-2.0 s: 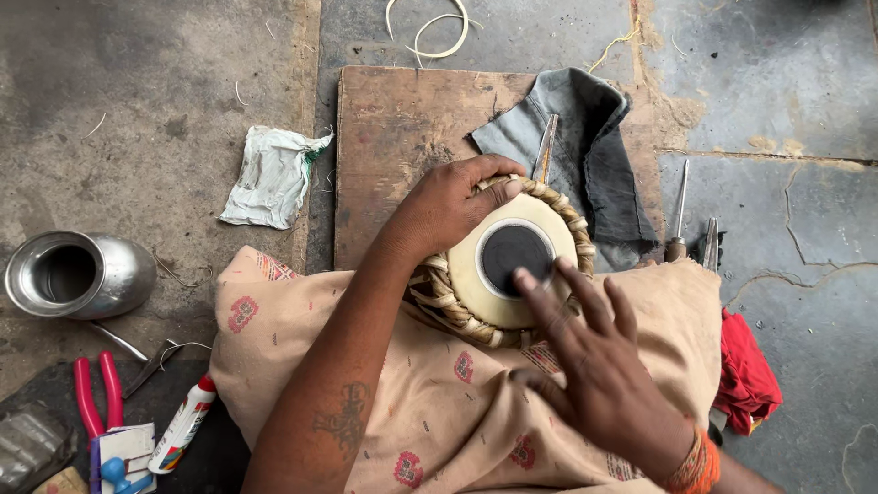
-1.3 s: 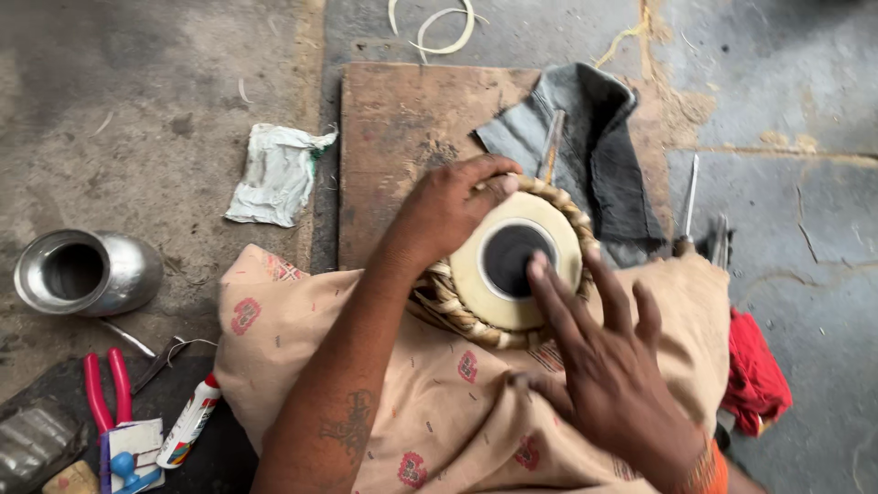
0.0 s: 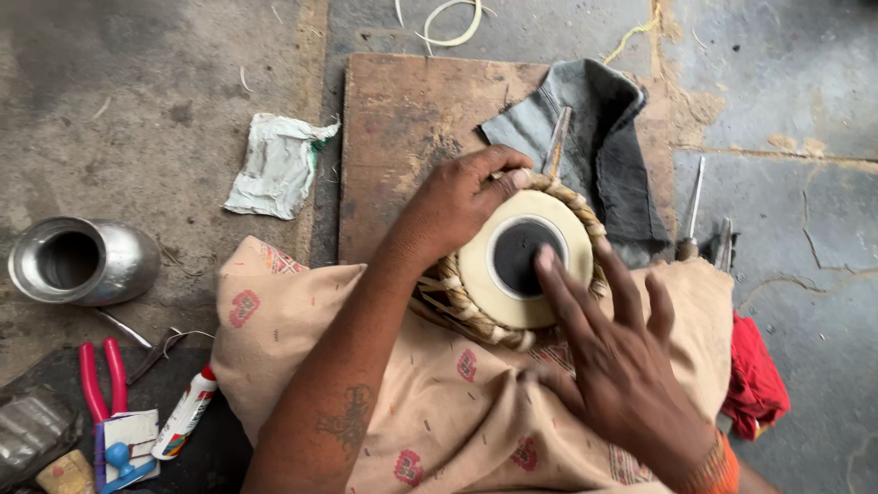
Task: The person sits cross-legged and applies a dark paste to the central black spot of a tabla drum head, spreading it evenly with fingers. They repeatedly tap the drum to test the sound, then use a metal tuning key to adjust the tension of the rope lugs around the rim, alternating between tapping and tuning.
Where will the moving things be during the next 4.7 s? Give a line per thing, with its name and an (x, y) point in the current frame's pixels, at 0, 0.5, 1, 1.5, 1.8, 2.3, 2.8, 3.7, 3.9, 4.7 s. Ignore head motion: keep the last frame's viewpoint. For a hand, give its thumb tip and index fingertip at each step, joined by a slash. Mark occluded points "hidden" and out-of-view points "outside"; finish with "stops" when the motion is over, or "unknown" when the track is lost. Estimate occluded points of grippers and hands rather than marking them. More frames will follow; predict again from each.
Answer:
small tabla drum: (525, 257) (524, 254) (520, 251) (519, 260) (518, 260) (518, 256) (511, 269) (514, 262) (513, 261) (514, 268)
left hand: (526, 178)/(525, 164) (520, 179)/(519, 165) (498, 173)/(483, 173) (525, 177)/(524, 173) (521, 176)/(518, 173) (503, 165)/(469, 160) (525, 187)/(527, 178) (515, 183)/(514, 173) (473, 199)/(468, 186) (529, 186)/(535, 177)
right hand: (509, 361)/(540, 251) (489, 382)/(509, 271) (537, 314)/(561, 242) (506, 349)/(526, 243) (485, 359)/(504, 243) (564, 298)/(572, 234) (503, 364)/(528, 257) (487, 354)/(520, 272) (551, 309)/(564, 248) (493, 356)/(518, 250)

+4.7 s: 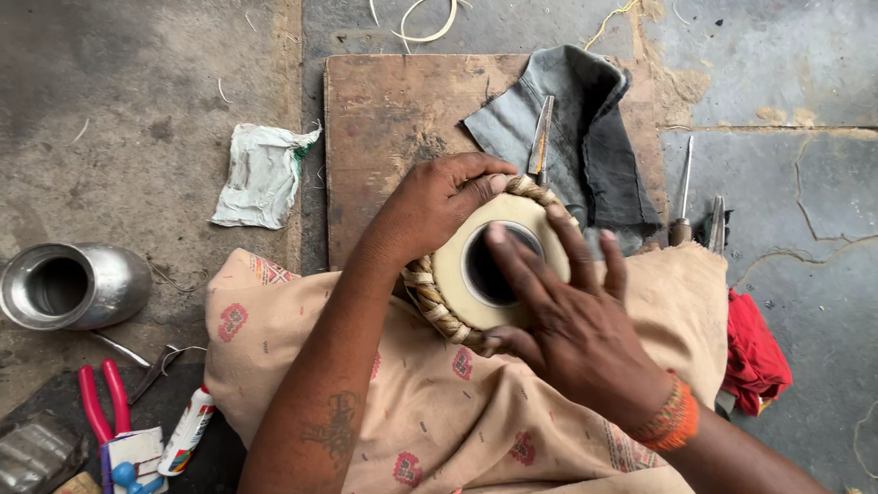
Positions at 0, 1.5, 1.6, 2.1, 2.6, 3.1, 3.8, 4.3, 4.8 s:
small tabla drum: (501, 262) (505, 254) (505, 259) (511, 254) (505, 244) (508, 251) stops
left hand: (508, 178)/(516, 169) (513, 175)/(513, 165) (513, 179)/(515, 169) (511, 180)/(511, 169) (485, 169)/(465, 169) (512, 173)/(519, 157) (482, 168)/(468, 160) (508, 177)/(512, 166) (504, 180)/(510, 162)
right hand: (482, 352)/(500, 244) (492, 377)/(501, 271) (499, 350)/(513, 249) (481, 388)/(494, 270) (536, 304)/(560, 235) (506, 356)/(516, 244) (523, 324)/(545, 251) (486, 358)/(499, 250) (489, 377)/(516, 258)

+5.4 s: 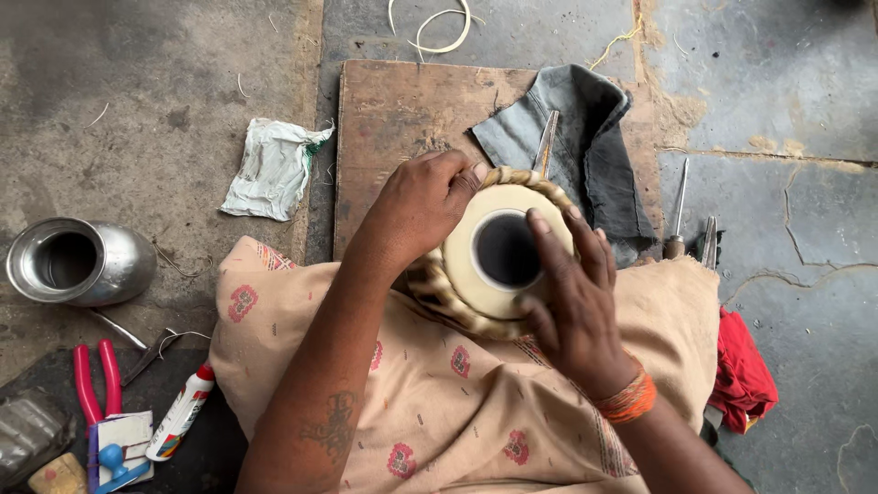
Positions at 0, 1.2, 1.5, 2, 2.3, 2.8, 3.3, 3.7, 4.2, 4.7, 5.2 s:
left hand: (491, 169)/(477, 166) (506, 173)/(513, 164) (503, 173)/(505, 162) (510, 173)/(511, 165) (510, 178)/(510, 171) (504, 170)/(502, 162) (512, 179)/(514, 173) (515, 178)/(511, 176) (503, 171)/(471, 166) (515, 178)/(518, 169) (516, 175)/(515, 171)
right hand: (531, 308)/(553, 243) (468, 348)/(490, 242) (486, 363)/(510, 277) (489, 363)/(505, 255) (487, 370)/(518, 257) (477, 350)/(509, 263) (475, 368)/(491, 253) (465, 378)/(490, 258) (518, 304)/(547, 235) (480, 365)/(494, 257) (489, 344)/(524, 236)

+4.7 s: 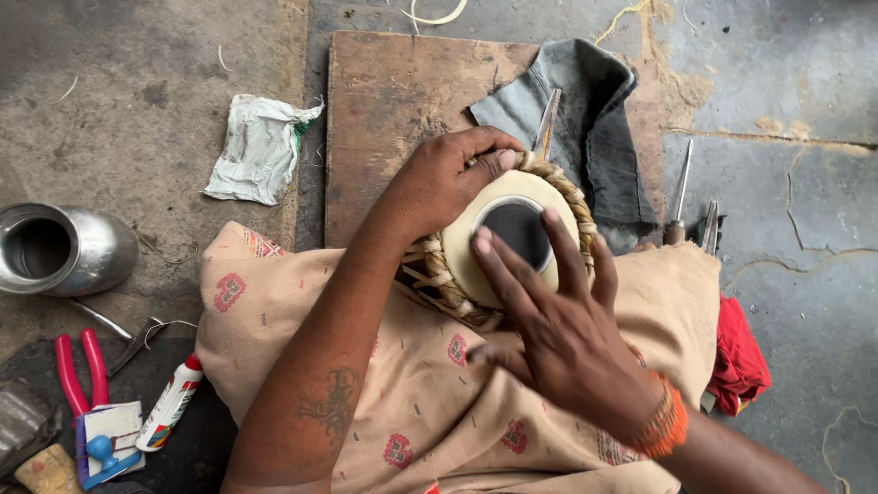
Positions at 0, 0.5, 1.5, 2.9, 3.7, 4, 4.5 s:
right hand: (477, 355)/(491, 244) (486, 335)/(523, 222) (478, 371)/(513, 245) (476, 364)/(489, 254) (466, 338)/(487, 230) (507, 369)/(527, 262) (495, 345)/(520, 234)

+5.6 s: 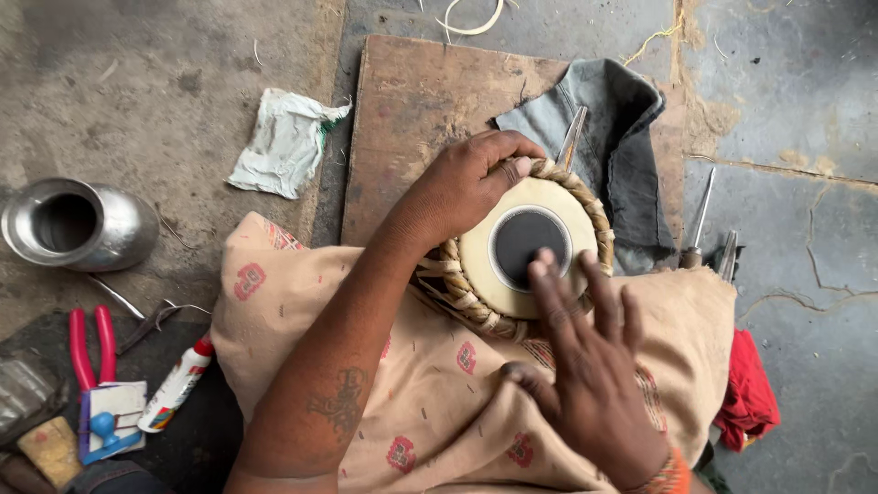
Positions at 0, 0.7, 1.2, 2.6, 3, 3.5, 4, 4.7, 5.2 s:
long flat metal blade with handle: (571, 141) (571, 141) (571, 141) (571, 141) (571, 141) (571, 141) (571, 141) (561, 146) (649, 100)
left hand: (529, 169)/(540, 154) (525, 172)/(530, 164) (502, 154)/(484, 150) (511, 152)/(512, 141) (534, 160)/(537, 154) (512, 161)/(516, 151) (495, 156)/(481, 155) (619, 194)/(603, 169) (648, 136)/(635, 111)
right hand: (499, 347)/(537, 243) (489, 354)/(512, 250) (510, 348)/(550, 247) (496, 332)/(533, 234) (490, 332)/(522, 222) (495, 370)/(532, 263) (556, 239)/(594, 171) (568, 163)/(557, 172) (679, 140)/(659, 110)

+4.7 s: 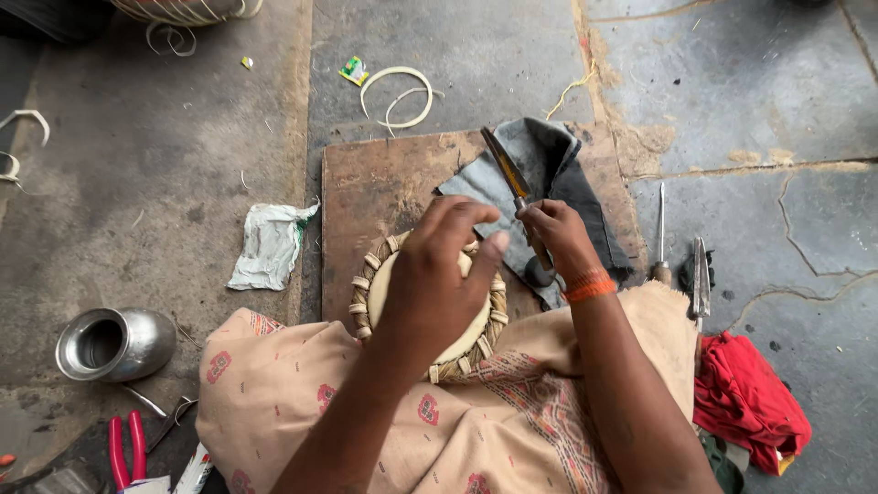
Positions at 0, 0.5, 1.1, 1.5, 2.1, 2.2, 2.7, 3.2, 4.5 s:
long flat metal blade with handle: (519, 196) (557, 149) (602, 181) (594, 176) (593, 182) (592, 180) (584, 178) (528, 197) (538, 202)
small lump of black paste: hidden hidden (607, 159) (603, 164) (602, 162) (604, 163) (612, 180) (620, 197) hidden
left hand: (503, 237)/(492, 219) (553, 178)/(538, 161) (583, 192)/(582, 182) (577, 187)/(578, 168) (575, 192)/(578, 182) (574, 192)/(574, 182) (586, 181)/(566, 194) (537, 222)/(518, 208) (534, 218)/(520, 202)
right hand: (523, 210)/(519, 220) (583, 176)/(562, 154) (627, 168)/(613, 154) (622, 166)/(619, 155) (615, 174)/(605, 161) (617, 173)/(613, 158) (603, 176)/(598, 176) (637, 193)/(632, 188) (608, 220)/(592, 204)

